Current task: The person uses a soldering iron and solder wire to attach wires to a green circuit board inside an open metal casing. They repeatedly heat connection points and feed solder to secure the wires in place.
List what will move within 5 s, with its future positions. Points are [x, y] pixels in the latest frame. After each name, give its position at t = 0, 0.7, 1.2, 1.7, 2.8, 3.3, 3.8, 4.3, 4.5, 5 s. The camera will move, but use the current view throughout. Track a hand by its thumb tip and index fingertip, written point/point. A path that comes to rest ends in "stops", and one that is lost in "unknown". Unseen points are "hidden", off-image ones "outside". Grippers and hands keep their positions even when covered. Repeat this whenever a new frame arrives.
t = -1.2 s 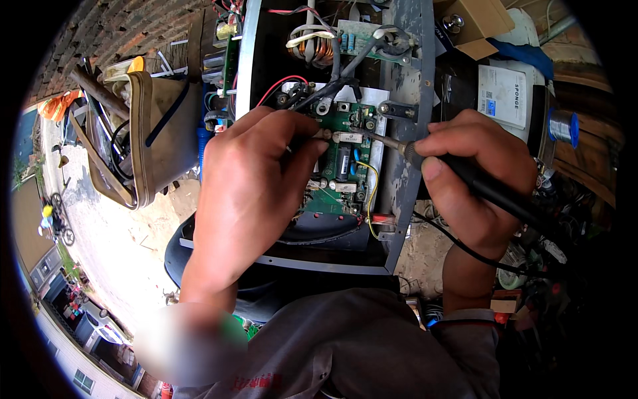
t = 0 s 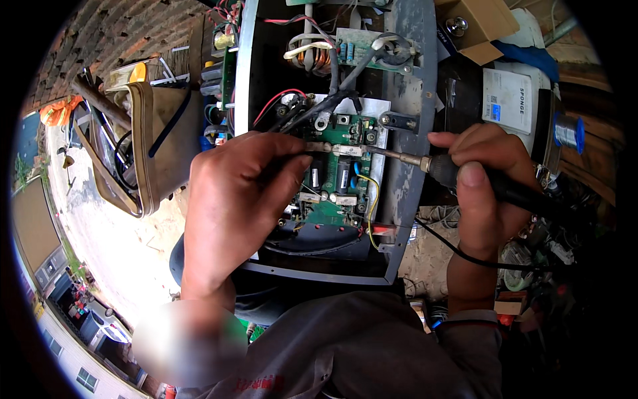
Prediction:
black-handled soldering iron: [447, 171] [426, 165] [423, 164] [423, 164] [422, 165] [444, 171] [560, 248] [480, 185] [473, 175] [480, 184]
thin silver solder wire: hidden hidden hidden hidden [296, 164] [295, 167] [366, 177] [387, 229] [392, 255] [232, 237]
red solder spool: hidden hidden hidden hidden hidden [463, 190] [463, 190] [461, 183] [457, 176] [463, 184]
left hand: [300, 160]/[292, 154] [307, 152]/[296, 154] [314, 154]/[300, 152] [316, 154]/[304, 152] [294, 178]/[283, 178] [298, 178]/[282, 182] [243, 141]/[277, 119] [270, 198]/[312, 165] [279, 241]/[313, 206] [47, 264]/[52, 247]
right hand: [460, 168]/[461, 152] [434, 160]/[440, 152] [433, 157]/[439, 149] [434, 158]/[439, 151] [433, 159]/[438, 153] [464, 169]/[467, 153] [570, 276]/[571, 241] [455, 194]/[471, 184] [455, 186]/[462, 177] [463, 196]/[469, 185]

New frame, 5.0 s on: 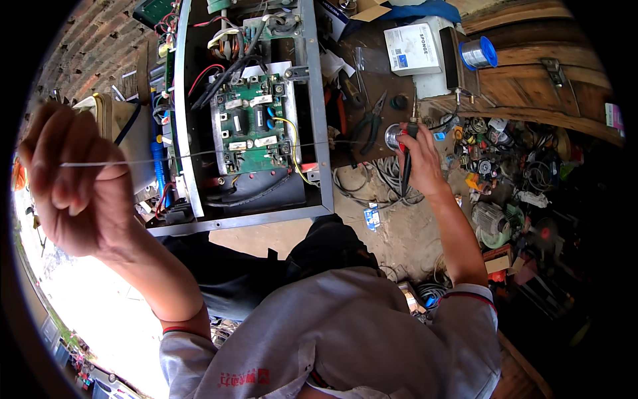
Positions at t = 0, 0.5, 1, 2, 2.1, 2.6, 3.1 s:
black-handled soldering iron: [412, 133] [422, 132] [345, 114] [299, 105] stops
thin silver solder wire: [169, 158] [180, 176] [229, 188] [233, 193] [234, 192] [238, 195] [241, 196]
left hand: [29, 161]/[36, 157] [35, 170]/[40, 158] [214, 111]/[203, 120] [219, 107]/[206, 117] [220, 107]/[206, 116] [220, 107]/[209, 112] [224, 105]/[213, 107]
right hand: [400, 150]/[400, 135] [403, 149]/[410, 130] [367, 129]/[352, 102] [305, 111]/[304, 94] stops

